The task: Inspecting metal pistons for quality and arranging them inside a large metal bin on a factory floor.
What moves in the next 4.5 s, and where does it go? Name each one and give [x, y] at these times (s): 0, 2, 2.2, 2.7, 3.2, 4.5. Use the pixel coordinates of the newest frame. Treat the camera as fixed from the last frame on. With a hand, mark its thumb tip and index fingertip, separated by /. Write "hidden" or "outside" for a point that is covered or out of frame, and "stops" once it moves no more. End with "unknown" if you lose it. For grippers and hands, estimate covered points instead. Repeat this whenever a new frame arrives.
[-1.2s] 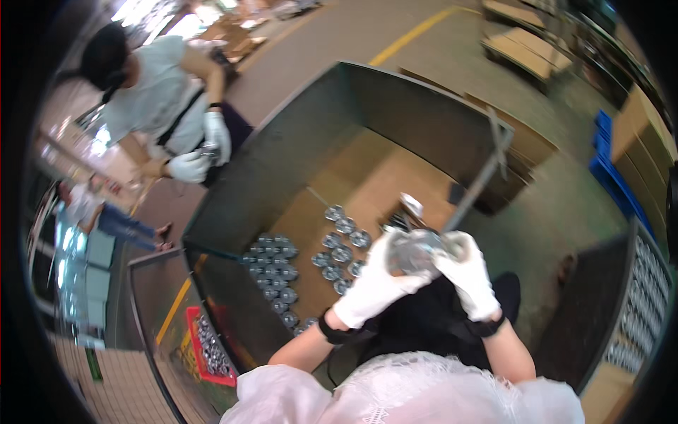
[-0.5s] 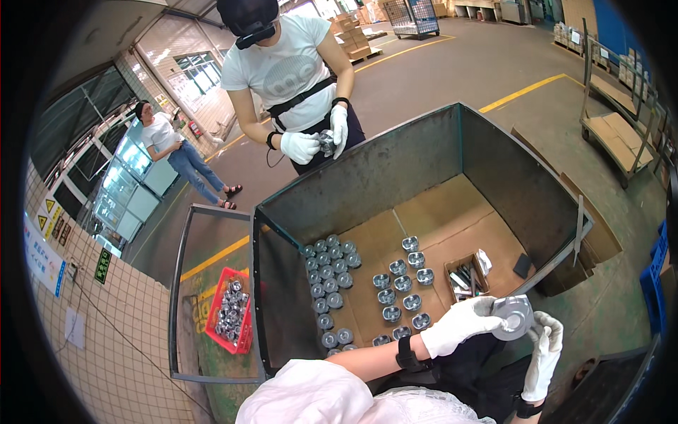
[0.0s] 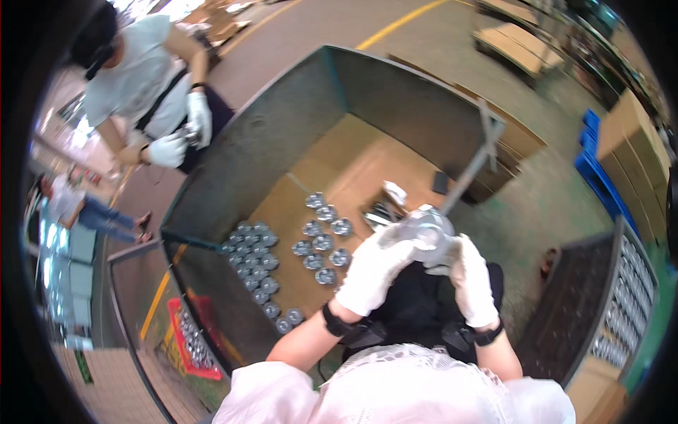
silver metal piston: [427, 235] [449, 249] [447, 253] [452, 253] [456, 255] [454, 268]
left hand: [412, 247]/[419, 231] [444, 271]/[434, 239] [449, 275]/[441, 244] [440, 270]/[438, 242] [432, 265]/[430, 239] [444, 283]/[446, 244]
right hand: [465, 243]/[441, 241] [481, 249]/[448, 239] [483, 247]/[453, 239] [440, 274]/[473, 242] [447, 268]/[481, 248] [495, 250]/[473, 234]

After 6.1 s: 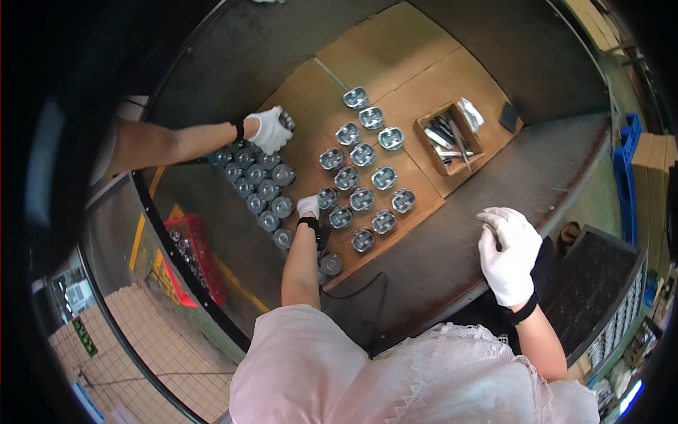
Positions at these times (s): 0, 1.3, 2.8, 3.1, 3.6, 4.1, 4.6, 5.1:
silver metal piston: hidden [469, 166] [587, 252] [590, 266] [588, 265] [586, 268] [574, 257] [574, 256]
left hand: [318, 205]/[311, 199] [455, 190]/[453, 165] [580, 267]/[578, 234] [581, 291]/[603, 262] [566, 270]/[586, 243] [576, 287]/[591, 262] [566, 271]/[580, 247] [564, 269]/[577, 248]
right hand: [493, 225]/[488, 220] [499, 229]/[512, 200] [597, 263]/[570, 248] [591, 264]/[579, 247] [609, 277]/[590, 253] [586, 266]/[581, 263] [577, 270]/[584, 248] [592, 266]/[571, 242]

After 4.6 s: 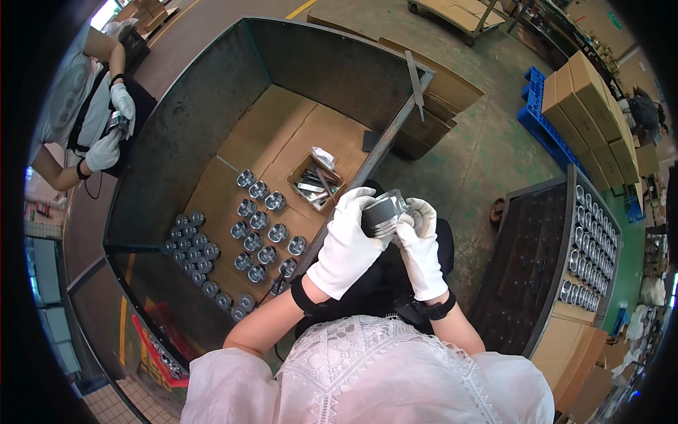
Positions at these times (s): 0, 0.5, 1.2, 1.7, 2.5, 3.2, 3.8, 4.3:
silver metal piston: [385, 214] [379, 213] [378, 212] [385, 214] [395, 229] [259, 237] [241, 290] [239, 279]
left hand: [386, 230]/[373, 201] [380, 229]/[364, 203] [375, 229]/[361, 202] [359, 226]/[361, 203] [395, 244]/[378, 207] [272, 243]/[258, 220] [247, 293]/[235, 289] [243, 287]/[231, 288]
right hand: [395, 223]/[405, 202] [411, 209]/[374, 204] [411, 215]/[382, 201] [366, 233]/[403, 200] [419, 208]/[389, 200] [309, 222]/[303, 201] [304, 224]/[295, 221] [303, 226]/[295, 224]

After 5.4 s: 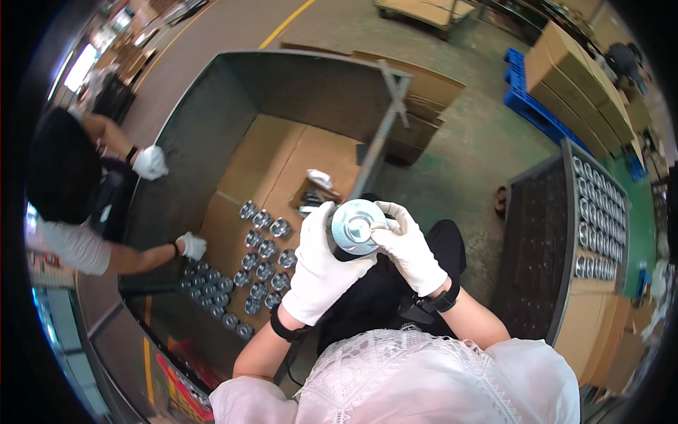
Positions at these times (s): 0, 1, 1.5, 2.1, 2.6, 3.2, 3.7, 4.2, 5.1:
silver metal piston: [357, 228] [404, 215] [412, 223] [405, 226] [382, 226] [387, 227] [393, 223] [393, 223] [315, 264]
left hand: [365, 256]/[333, 205] [399, 232]/[384, 203] [397, 239]/[386, 212] [411, 249]/[399, 218] [393, 236]/[375, 215] [393, 243]/[374, 217] [378, 241]/[369, 216] [361, 230]/[357, 211] [330, 265]/[311, 241]
right hand: [372, 232]/[374, 207] [438, 212]/[397, 219] [447, 211]/[404, 210] [425, 221]/[394, 219] [401, 228]/[401, 210] [422, 216]/[397, 210] [381, 243]/[410, 202] [377, 240]/[407, 206] [333, 244]/[318, 228]

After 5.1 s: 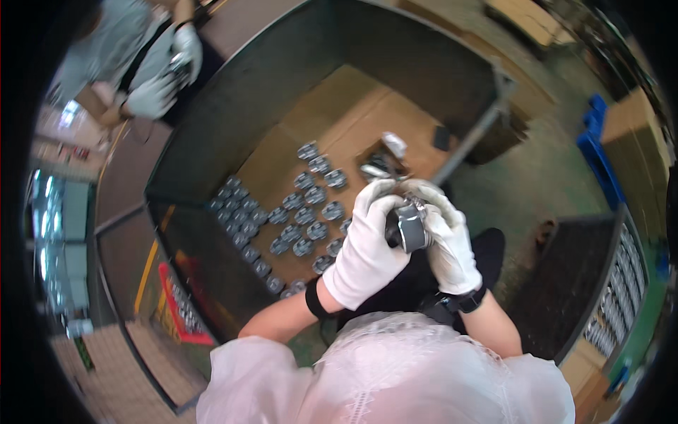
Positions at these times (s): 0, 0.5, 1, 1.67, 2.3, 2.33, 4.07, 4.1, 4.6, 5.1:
silver metal piston: [409, 226] [274, 266] [293, 259] stops
silver metal piston: hidden hidden hidden hidden hidden hidden [514, 252] [513, 250] [495, 216] [503, 223]
left hand: [403, 231]/[400, 200] [280, 273]/[272, 267] [287, 241]/[283, 234] [290, 240]/[282, 231] [285, 222]/[283, 213] [287, 229]/[286, 221] [506, 245]/[505, 224] [506, 240]/[505, 225] [489, 222]/[487, 199] [488, 235]/[494, 205]
right hand: [421, 211]/[408, 189] [360, 215]/[356, 207] [369, 215]/[362, 211] [373, 219]/[362, 210] [372, 221]/[362, 213] [373, 221]/[362, 213] [528, 229]/[519, 216] [529, 223]/[519, 215] [520, 232]/[491, 223] [528, 226]/[502, 210]

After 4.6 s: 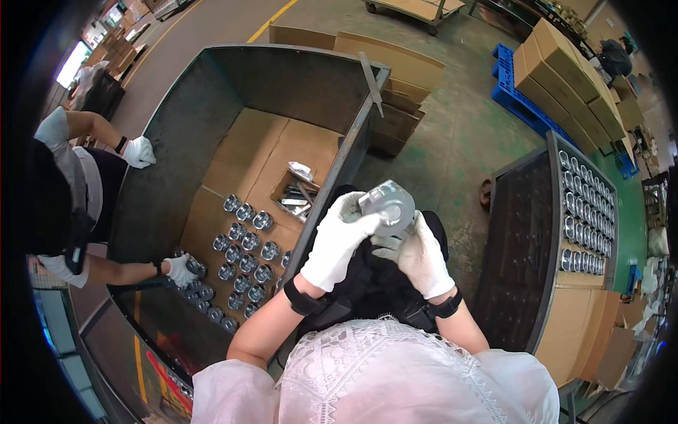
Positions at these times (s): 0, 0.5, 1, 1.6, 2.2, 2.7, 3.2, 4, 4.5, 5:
silver metal piston: [388, 209] [394, 213] [387, 214] [379, 217] [382, 214] [382, 216] [379, 214] [381, 216] [372, 230] [208, 296]
left hand: [378, 218]/[373, 196] [385, 229]/[376, 200] [388, 233]/[374, 200] [381, 233]/[364, 204] [377, 228]/[361, 204] [367, 226]/[361, 205] [371, 225]/[358, 201] [377, 228]/[356, 200] [375, 245]/[350, 212] [211, 293]/[205, 293]
right hand: [422, 213]/[390, 216] [425, 204]/[390, 201] [412, 213]/[402, 200] [409, 206]/[370, 209] [407, 216]/[393, 195] [366, 239]/[399, 204] [384, 225]/[396, 201] [408, 208]/[383, 197] [390, 201]/[361, 194] [287, 255]/[270, 245]

